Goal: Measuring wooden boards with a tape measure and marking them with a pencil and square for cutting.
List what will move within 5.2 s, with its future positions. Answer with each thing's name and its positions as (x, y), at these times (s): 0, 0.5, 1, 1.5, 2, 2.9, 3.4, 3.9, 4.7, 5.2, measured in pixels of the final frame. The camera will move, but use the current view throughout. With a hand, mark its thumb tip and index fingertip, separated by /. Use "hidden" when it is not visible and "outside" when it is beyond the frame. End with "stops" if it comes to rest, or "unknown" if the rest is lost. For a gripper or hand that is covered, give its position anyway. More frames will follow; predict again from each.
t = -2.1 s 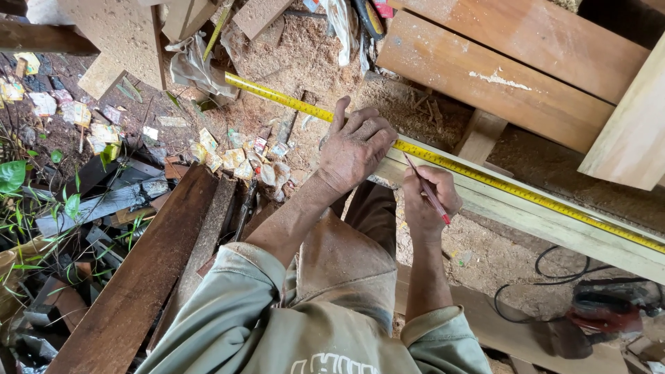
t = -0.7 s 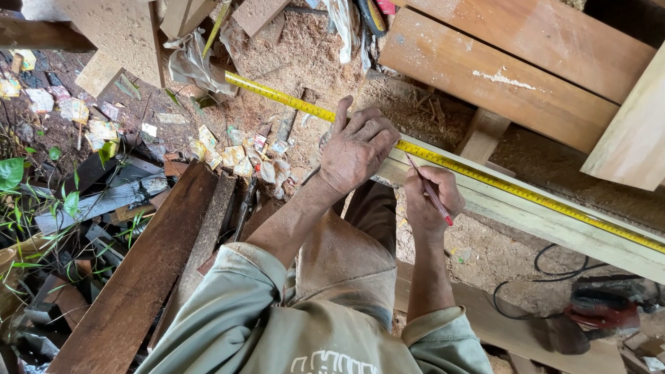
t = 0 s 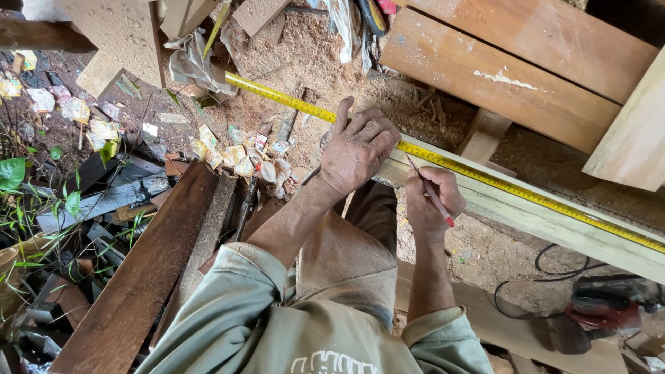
yellow measuring tape strip: (457, 167) (458, 168) (459, 170) (444, 165) (574, 135) outside stops
red pencil: (430, 191) (430, 191) (429, 191) (438, 200) (514, 241) hidden hidden hidden hidden (378, 189)
metal try square: hidden hidden hidden outside outside outside outside outside (408, 168) (383, 147)
left hand: (398, 135)/(396, 137) (397, 135)/(395, 138) (398, 137)/(396, 138) (389, 139)/(391, 138) (416, 104)/(415, 103) unknown
right hand: (418, 171)/(423, 175) (417, 170)/(423, 174) (416, 170)/(422, 174) (419, 177)/(424, 179) (523, 227)/(508, 225) outside outside (651, 310)/outside (403, 207)/(407, 209) (361, 187)/(365, 188)

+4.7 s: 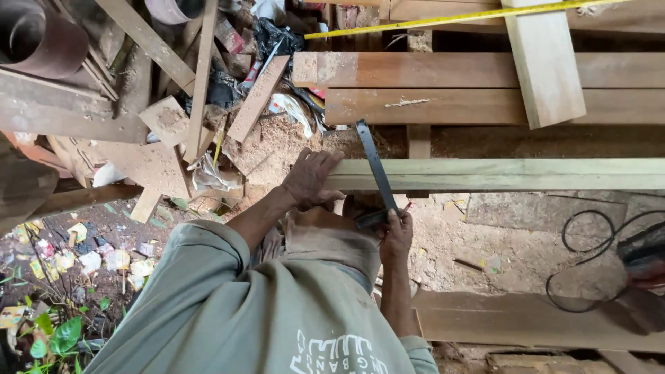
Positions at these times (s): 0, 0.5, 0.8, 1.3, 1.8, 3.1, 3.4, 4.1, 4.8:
red pencil: hidden (366, 203) (368, 194) (368, 196) (369, 196) hidden (400, 198) (382, 181) (383, 188)
metal try square: (380, 179) (353, 168) (354, 159) stops
left hand: (344, 201)/(343, 155) (349, 221)/(354, 166) (347, 207)/(356, 168) stops
right hand: (391, 210)/(395, 210) (352, 206)/(357, 206) (356, 200)/(359, 199) (358, 200)/(359, 197) (358, 201)/(359, 196) (364, 197)/(367, 198) (401, 182)/(386, 190) (369, 171)/(373, 168) (370, 180)/(370, 176)

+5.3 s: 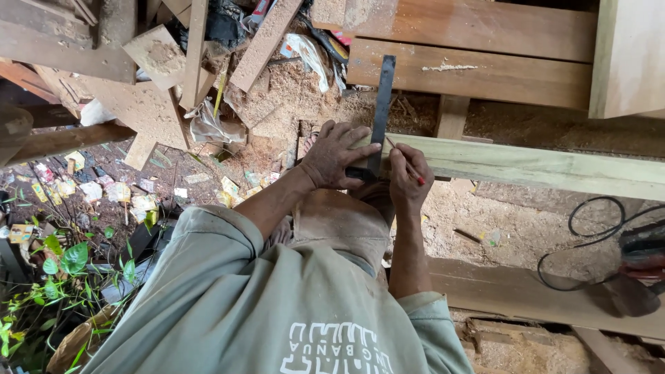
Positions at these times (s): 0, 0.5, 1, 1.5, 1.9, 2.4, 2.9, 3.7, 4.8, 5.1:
red pencil: (405, 161) (402, 170) (402, 178) (408, 187) (407, 161) (399, 164) (401, 162) (397, 178) (395, 191) (395, 191)
metal try square: (379, 127) (378, 126) (380, 126) (379, 128) (379, 129) (382, 115) (383, 112) (379, 131) stops
right hand: (395, 149)/(396, 144) (393, 160)/(394, 156) (392, 169)/(393, 163) (388, 179)/(388, 177) (397, 149)/(399, 143) (392, 148)/(393, 140) (398, 151)/(397, 144) (389, 165)/(391, 159) (388, 181)/(387, 176) (386, 180)/(386, 175)

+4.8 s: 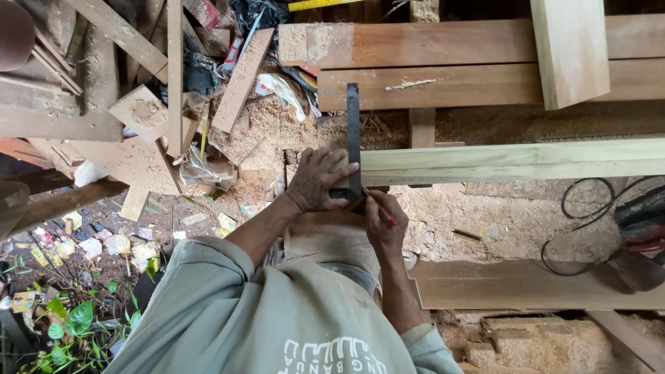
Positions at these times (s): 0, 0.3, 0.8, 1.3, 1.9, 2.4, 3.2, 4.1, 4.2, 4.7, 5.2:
yellow measuring tape strip: (322, 3) (322, 3) (322, 3) (322, 3) (322, 3) (322, 3) outside (498, 164) (493, 171) (500, 189) (497, 169)
red pencil: (379, 207) (379, 206) (408, 207) (457, 186) (560, 146) outside outside (546, 153) (543, 155) (551, 155) (555, 144)
metal try square: (353, 151) (353, 151) (350, 152) (339, 129) (411, 53) (423, 50) stops
left hand: (348, 202)/(358, 165) (348, 202)/(357, 165) (343, 201)/(351, 171) (366, 179)/(353, 164) (455, 89)/(440, 76) (427, 168)/(396, 133) (458, 169)/(423, 134) (313, 169)/(307, 166) (313, 173)/(303, 169) (295, 172)/(290, 165) (298, 163)/(301, 170)
right hand: (371, 198)/(370, 194) (369, 197)/(369, 193) (396, 204)/(387, 211) (452, 188)/(449, 199) (563, 151)/(558, 141) outside outside (535, 160)/(538, 158) (533, 162)/(537, 159) (534, 166)/(545, 163) (539, 156)/(550, 151)

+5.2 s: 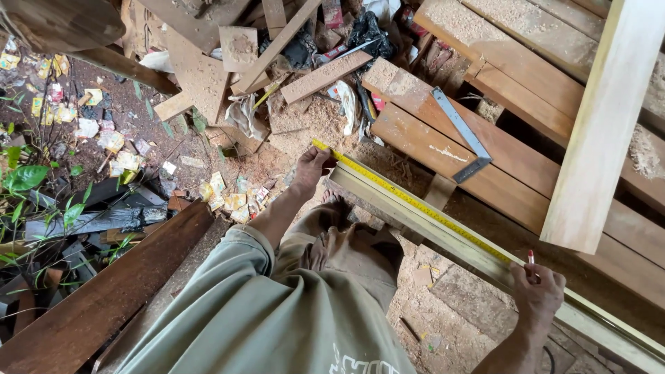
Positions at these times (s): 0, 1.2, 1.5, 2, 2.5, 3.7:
yellow measuring tape strip: (483, 245) (443, 199) (437, 196) (438, 197) (439, 197) (444, 197)
right hand: (515, 268)/(526, 269) (508, 260)/(516, 259) stops

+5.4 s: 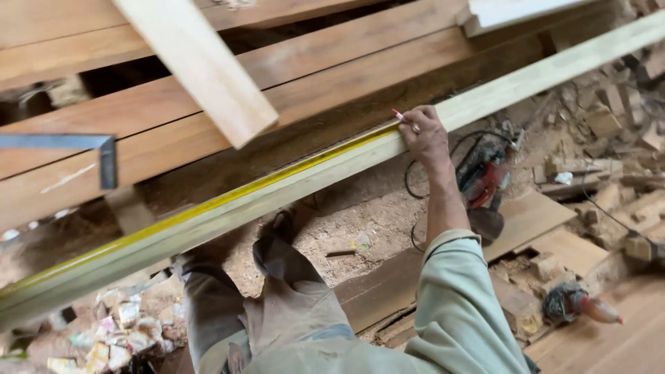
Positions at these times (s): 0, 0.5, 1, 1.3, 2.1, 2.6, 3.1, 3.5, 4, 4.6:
yellow measuring tape strip: (197, 211) (221, 206) (224, 208) (237, 204) (252, 197) (256, 196) (268, 189) (272, 186) stops
red pencil: (404, 119) (424, 112) (421, 116) (419, 119) (428, 116) (467, 140) (455, 139) stops
right hand: (401, 127)/(404, 121) (415, 122)/(417, 113) (415, 126)/(417, 117) (417, 130)/(418, 120) (424, 124)/(427, 113) (461, 123)/(439, 134) (431, 132)/(435, 125) stops

